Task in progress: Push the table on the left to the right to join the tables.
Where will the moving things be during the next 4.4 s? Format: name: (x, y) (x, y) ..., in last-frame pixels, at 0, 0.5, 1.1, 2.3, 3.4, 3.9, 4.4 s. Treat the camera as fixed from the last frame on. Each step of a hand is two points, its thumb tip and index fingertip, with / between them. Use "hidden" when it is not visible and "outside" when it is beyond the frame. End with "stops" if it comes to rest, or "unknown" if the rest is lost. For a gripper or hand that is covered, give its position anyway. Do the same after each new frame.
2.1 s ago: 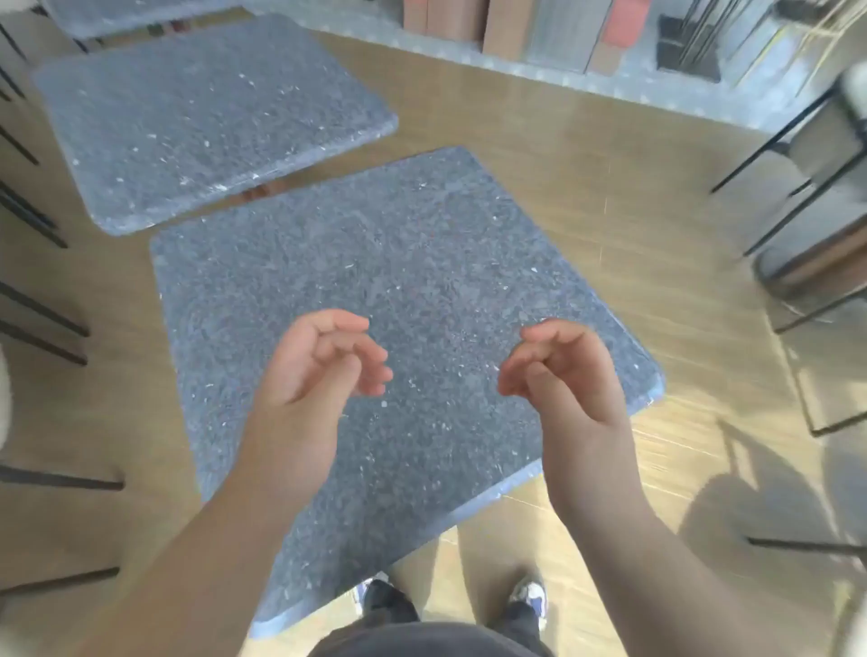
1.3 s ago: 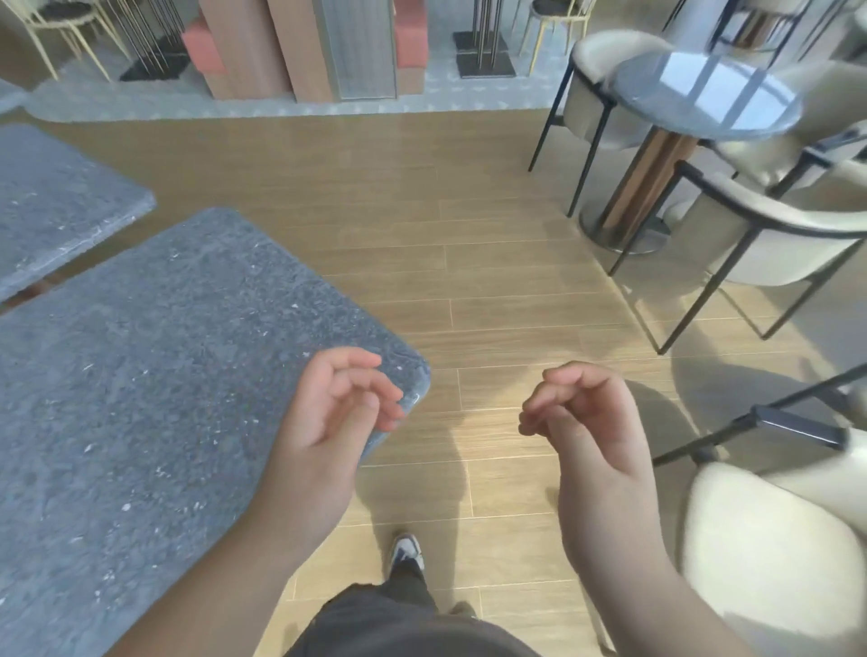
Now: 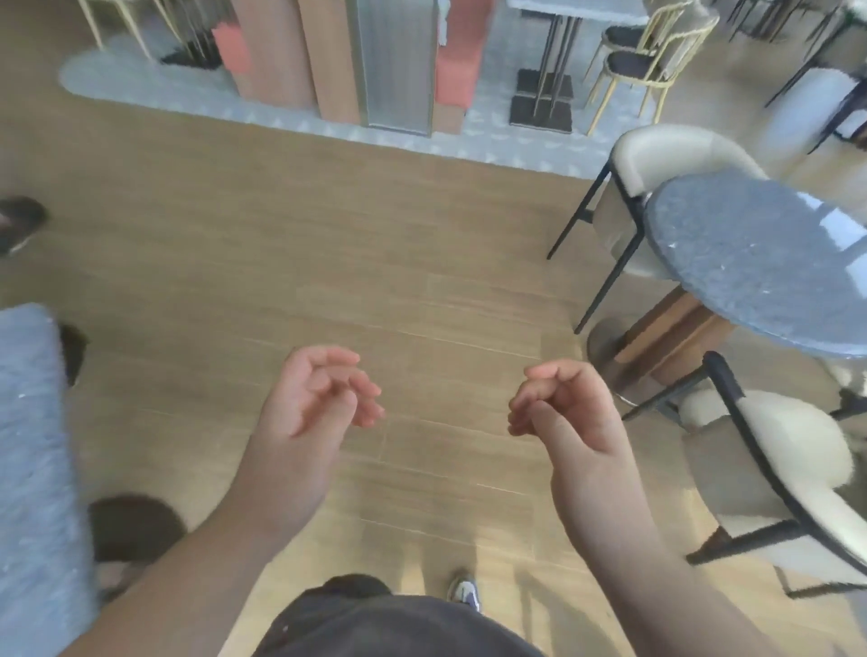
square gray stone-top table: (30, 501) (30, 501) (30, 501) outside outside outside outside
left hand: (344, 394)/(359, 367) (109, 303)/(107, 280) outside outside/(22, 354) outside/(5, 341) outside/(2, 340) outside
right hand: (532, 408)/(523, 383) (258, 255)/(228, 233) (92, 156)/(68, 146) outside/(18, 317) outside outside outside

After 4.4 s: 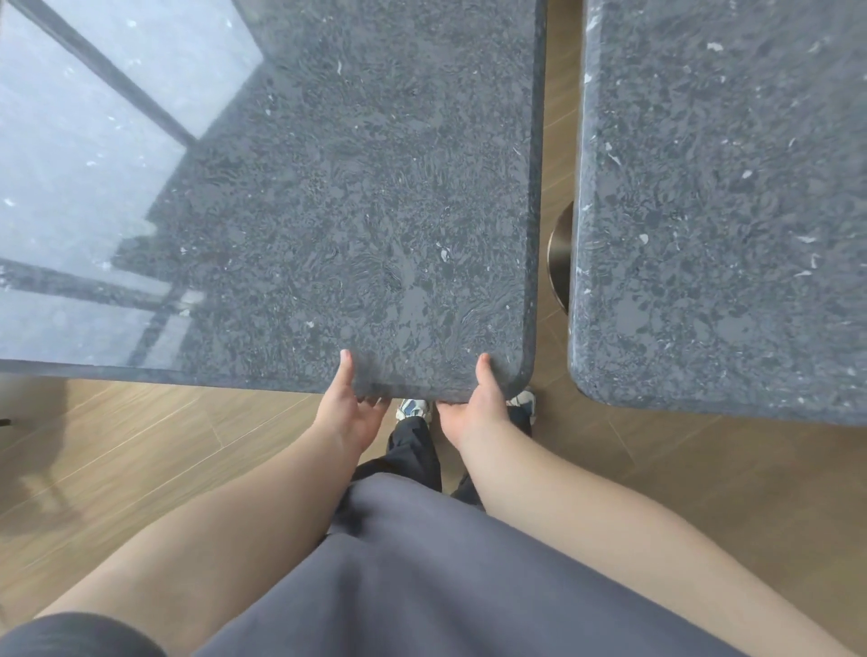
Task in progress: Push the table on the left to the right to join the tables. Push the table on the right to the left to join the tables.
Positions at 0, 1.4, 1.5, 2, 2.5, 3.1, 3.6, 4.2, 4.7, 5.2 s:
square gray stone-top table: (271, 176) (290, 147) (291, 167) (348, 107) stops
left hand: (353, 349)/(372, 359) (403, 345)/(409, 359) (410, 359)/(401, 376) (228, 470)/(239, 450) outside outside outside outside outside outside
right hand: (476, 348)/(462, 360) (527, 347)/(512, 364) (533, 356)/(524, 364) (417, 362)/(397, 355) outside outside outside outside outside outside

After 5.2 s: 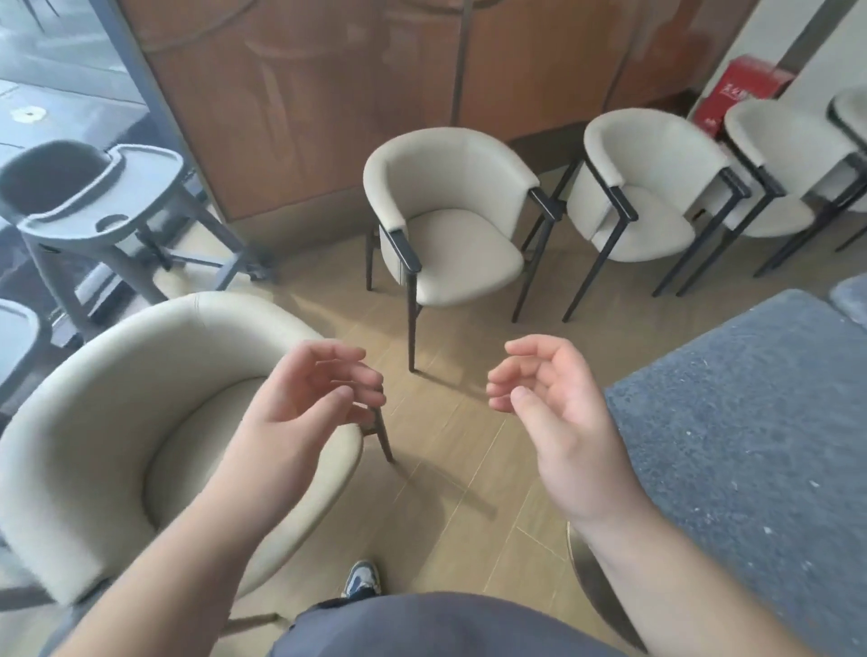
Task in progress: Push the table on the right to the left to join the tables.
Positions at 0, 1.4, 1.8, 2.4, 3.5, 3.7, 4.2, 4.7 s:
square gray stone-top table: (765, 467) (765, 467) (765, 467) (765, 467) (821, 495) (819, 492) (825, 488) (837, 481)
left hand: (348, 393)/(361, 363) (699, 168)/(720, 167) (762, 193)/(774, 197) (821, 270)/(788, 286) (812, 309)/(797, 316) (809, 310)/(800, 314) (829, 310)/(814, 315) (836, 286)/(816, 314)
right hand: (516, 392)/(505, 354) (748, 214)/(769, 186) (776, 227)/(790, 218) (800, 303)/(767, 297) (774, 337)/(752, 336) (777, 336)/(754, 334) (793, 334)/(765, 334) (806, 335)/(782, 335)

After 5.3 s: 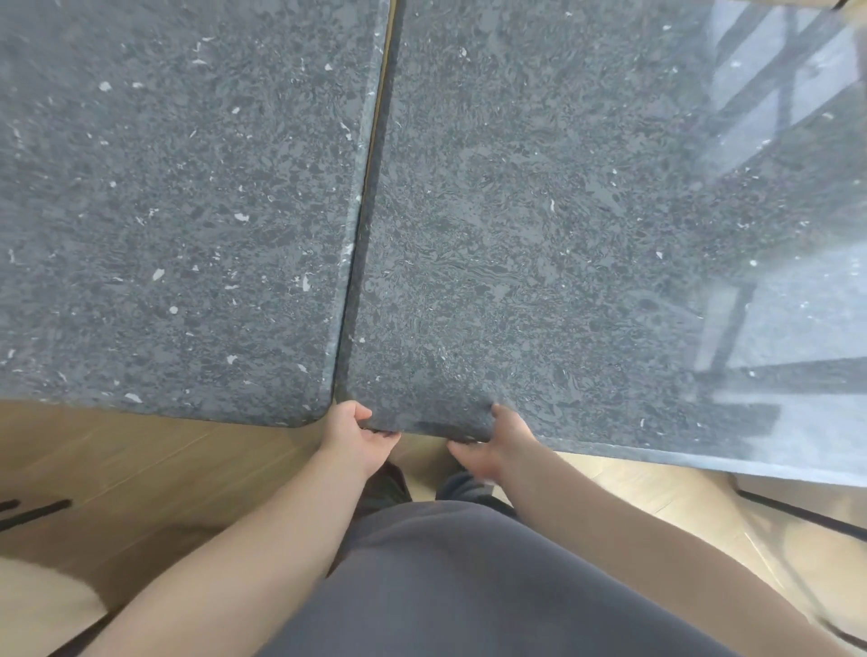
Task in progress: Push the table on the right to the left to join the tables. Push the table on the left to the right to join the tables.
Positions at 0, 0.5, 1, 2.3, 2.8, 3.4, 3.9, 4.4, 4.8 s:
square gray stone-top table: (603, 230) (604, 193) stops
left hand: (372, 422)/(375, 408) (359, 416)/(374, 388) (287, 373)/(308, 325) outside outside outside outside outside outside
right hand: (480, 397)/(459, 416) (549, 361)/(518, 360) (585, 374)/(570, 357) outside outside outside outside outside outside

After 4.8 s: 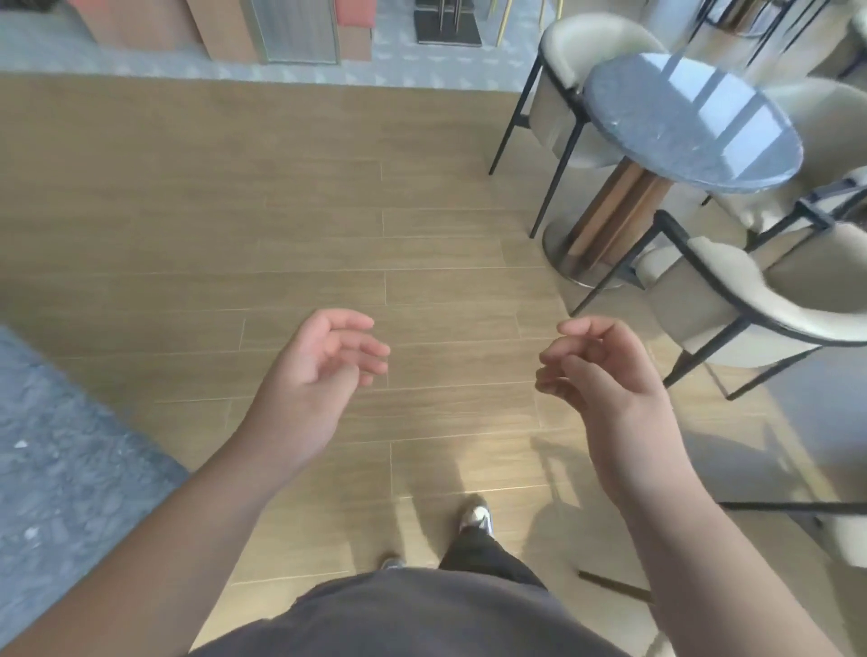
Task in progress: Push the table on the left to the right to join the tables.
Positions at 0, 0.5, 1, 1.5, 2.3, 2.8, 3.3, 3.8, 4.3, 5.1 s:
square gray stone-top table: (61, 467) (61, 467) (61, 467) (61, 467) (61, 467) outside outside outside outside outside
left hand: (346, 367)/(368, 328) (256, 209)/(252, 170) (67, 191)/(44, 165) outside outside/(37, 326) outside outside outside outside/(12, 343) outside
right hand: (566, 364)/(558, 335) (391, 125)/(372, 104) (130, 79)/(98, 63) outside outside outside outside outside outside outside

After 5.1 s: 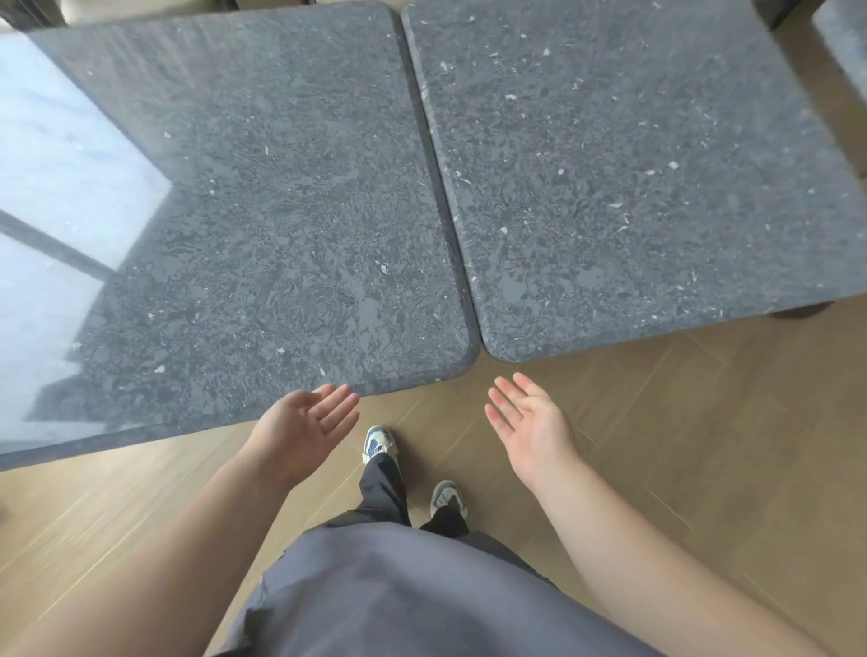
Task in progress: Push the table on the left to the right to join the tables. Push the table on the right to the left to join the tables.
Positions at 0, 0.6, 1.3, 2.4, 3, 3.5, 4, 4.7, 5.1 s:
left hand: (324, 403)/(339, 391) (161, 525)/(176, 471) unknown
right hand: (516, 404)/(512, 379) (418, 444)/(399, 398) outside outside outside outside outside outside outside

